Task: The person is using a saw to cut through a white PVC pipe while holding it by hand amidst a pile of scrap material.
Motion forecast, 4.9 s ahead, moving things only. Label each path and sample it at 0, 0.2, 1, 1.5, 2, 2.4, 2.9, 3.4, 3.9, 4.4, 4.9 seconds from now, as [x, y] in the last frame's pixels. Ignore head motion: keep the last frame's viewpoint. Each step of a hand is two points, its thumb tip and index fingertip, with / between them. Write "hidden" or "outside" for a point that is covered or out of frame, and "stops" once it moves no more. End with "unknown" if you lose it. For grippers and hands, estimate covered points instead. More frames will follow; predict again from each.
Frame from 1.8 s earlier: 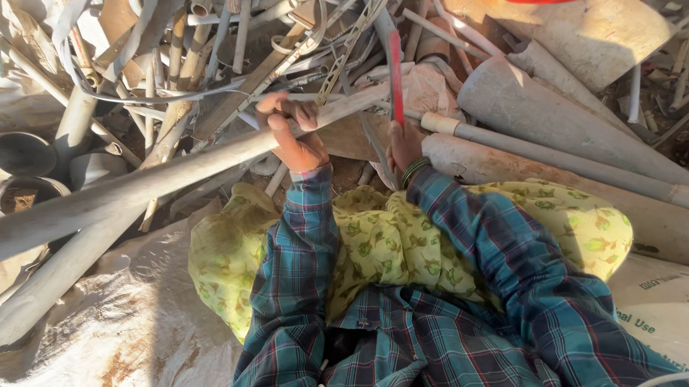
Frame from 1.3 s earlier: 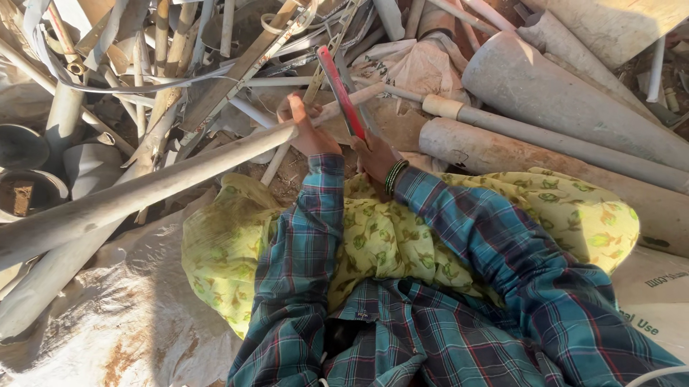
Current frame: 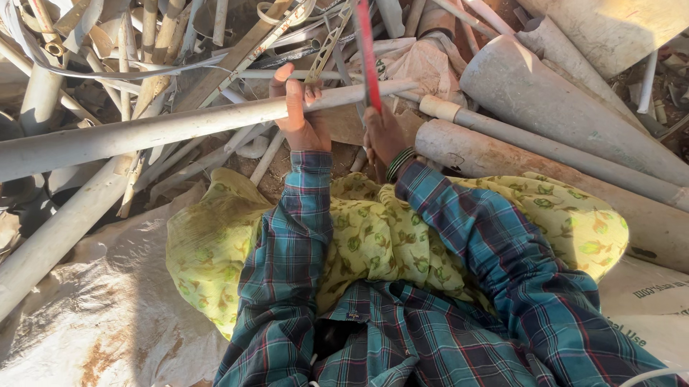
long white PVC pipe: [199, 123] [198, 158] [207, 144] [203, 137] [206, 153] [209, 171] [205, 134] [207, 134] [211, 169] [206, 142] [207, 149]
red hacksaw blade: [368, 56] [337, 80] [364, 54] [340, 74] [378, 53] [347, 72] [386, 46] [342, 57] [371, 43] [378, 46] [366, 44]
left hand: [296, 86]/[288, 77] [294, 88]/[284, 83] [275, 96]/[274, 90] [264, 93]/[268, 89] [266, 97]/[269, 89] [271, 98]/[271, 91] [279, 95]/[275, 87] [255, 96]/[252, 86] [282, 95]/[278, 83] [285, 90]/[275, 81] [286, 89]/[274, 75]
right hand: [367, 118]/[363, 117] [361, 123]/[360, 117] [365, 119]/[363, 112] [364, 116]/[362, 111] [371, 111]/[371, 115] [368, 114]/[369, 111] [375, 109]/[376, 113] [369, 110]/[369, 105] [372, 106]/[370, 105] stops

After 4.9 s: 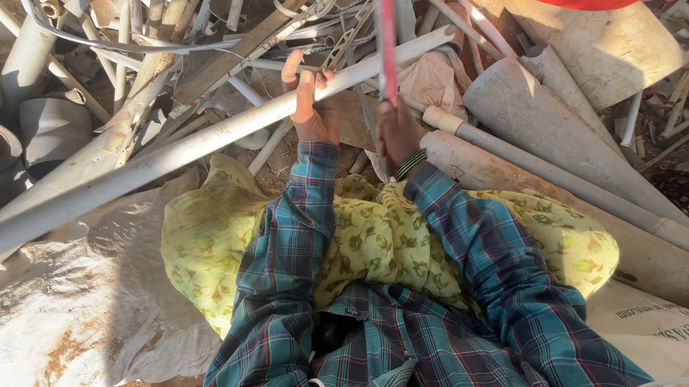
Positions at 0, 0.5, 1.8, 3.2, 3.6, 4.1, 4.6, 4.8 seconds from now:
long white PVC pipe: [221, 134] [223, 143] [214, 144] [226, 111] [236, 118] [214, 110] [215, 101] [204, 71]
red hacksaw blade: [388, 49] [360, 73] [368, 62] [419, 43] [425, 43] [356, 68] [390, 67] [388, 62]
left hand: [307, 83]/[295, 69] [298, 88]/[288, 82] [331, 86]/[323, 77] [321, 84]/[313, 81] [312, 85]/[300, 85] [341, 79]/[325, 68] [312, 78]/[306, 70] [328, 80]/[310, 62]
right hand: [385, 107]/[381, 111] [377, 117]/[377, 112] [389, 108]/[389, 108] [396, 103]/[394, 105] [400, 99]/[397, 102] [385, 114]/[385, 114] [381, 116]/[380, 119] [377, 116]/[375, 120]

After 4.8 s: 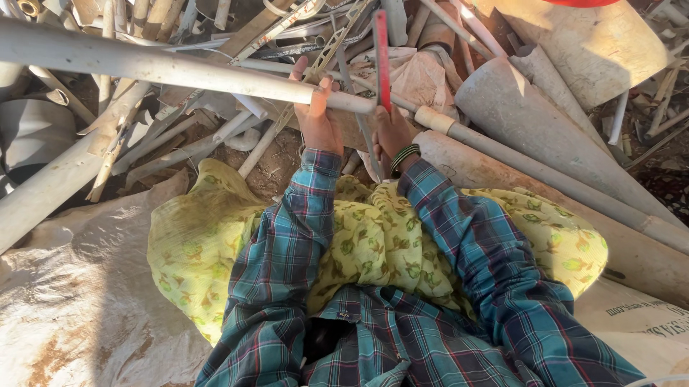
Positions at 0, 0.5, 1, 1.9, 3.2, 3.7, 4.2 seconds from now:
long white PVC pipe: [194, 73] [222, 52] [218, 93] [230, 137] [202, 87] [246, 40] [300, 44]
red hacksaw blade: [382, 60] [348, 70] [383, 60] [375, 61] [351, 76] [371, 102] [362, 74]
left hand: [321, 80]/[302, 62] [319, 75]/[306, 65] [322, 81]/[310, 66] [316, 89]/[314, 86] [327, 78]/[319, 75] [332, 80]/[308, 59] [353, 87]/[334, 62]
right hand: [372, 115]/[370, 119] [369, 119]/[372, 113] [377, 113]/[378, 114] [390, 103]/[394, 99] [365, 124]/[368, 126] [360, 132]/[364, 138] [366, 132]/[366, 134]

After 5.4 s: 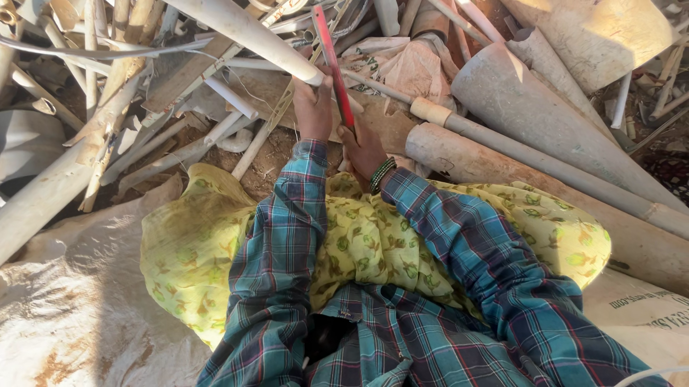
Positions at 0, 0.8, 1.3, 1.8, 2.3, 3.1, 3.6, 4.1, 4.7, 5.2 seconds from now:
long white PVC pipe: [267, 45] [303, 52] [297, 38] [306, 35] [278, 42] [261, 36] [251, 39] [258, 36] [245, 34] [277, 34]
red hacksaw blade: [334, 69] [356, 88] [355, 77] [350, 58] [351, 93] [357, 96] [334, 55] [350, 88] [356, 100] [326, 45]
left hand: [330, 76]/[309, 54] [335, 80]/[314, 58] [335, 76]/[319, 54] [347, 71]/[324, 57] [322, 67]/[310, 51] [318, 69]/[301, 49] [318, 69]/[302, 58] [309, 65]/[284, 44] [305, 64]/[281, 43] [306, 62]/[295, 45]
right hand: [347, 133]/[351, 133] [349, 133]/[353, 131] [350, 114]/[358, 110] [350, 118]/[354, 115] [343, 128]/[348, 119] [346, 134]/[352, 132] [338, 123]/[341, 113] [339, 131]/[344, 124] [335, 134]/[340, 129] [333, 129]/[335, 122]

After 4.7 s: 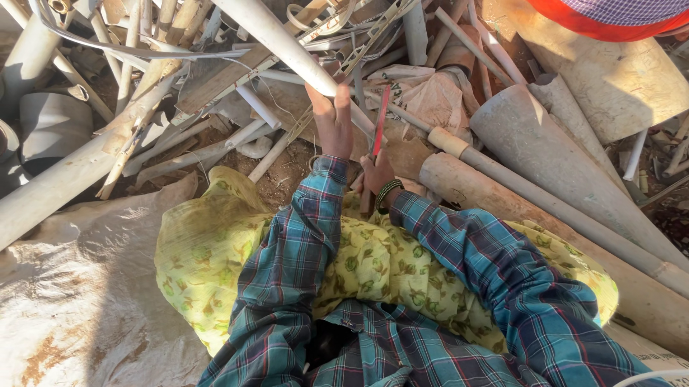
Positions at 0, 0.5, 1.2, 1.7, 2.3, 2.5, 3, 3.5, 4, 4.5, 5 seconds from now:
long white PVC pipe: [291, 54] [319, 56] [278, 49] [268, 50] [267, 48] [288, 53] [262, 54] [311, 57] [291, 54] stops
red hacksaw blade: [380, 123] [358, 71] [358, 86] [377, 115] [387, 134] [359, 83] [387, 132] [360, 77] [377, 132] [355, 83] [379, 133]
left hand: [341, 85]/[321, 65] [343, 83]/[333, 67] [335, 79]/[317, 66] [331, 78]/[300, 56] [336, 83]/[305, 62] [336, 85]/[304, 62] [342, 87]/[311, 67] [347, 88]/[313, 61] [348, 87]/[333, 80] [343, 88]/[329, 89] [337, 84]/[315, 65]

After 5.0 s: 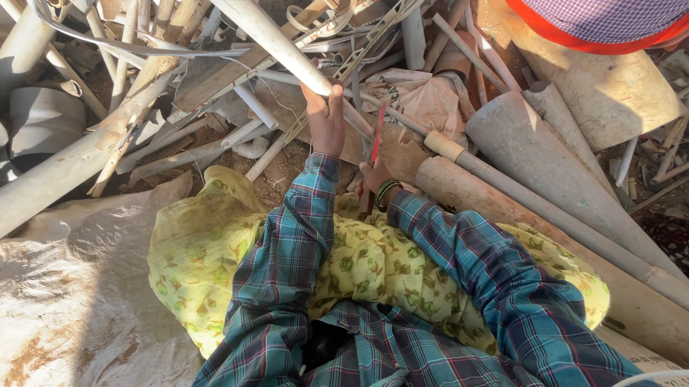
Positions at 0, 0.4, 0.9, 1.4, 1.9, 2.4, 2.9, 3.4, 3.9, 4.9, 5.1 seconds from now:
long white PVC pipe: [289, 56] [283, 54] [304, 53] [269, 55] [288, 54] [277, 55] [279, 58] [294, 60] [274, 62] [291, 57] [279, 59]
red hacksaw blade: [377, 134] [379, 144] [356, 83] [376, 138] [365, 102] [367, 112] [378, 138] [356, 83] [377, 128] [360, 98] [374, 124]
left hand: [337, 85]/[315, 66] [335, 83]/[321, 74] [338, 86]/[327, 75] [336, 86]/[318, 76] [341, 88]/[323, 72] [334, 85]/[310, 68] [336, 85]/[317, 72] [343, 88]/[323, 78] [330, 86]/[300, 70] [336, 86]/[322, 80] [334, 85]/[322, 82]

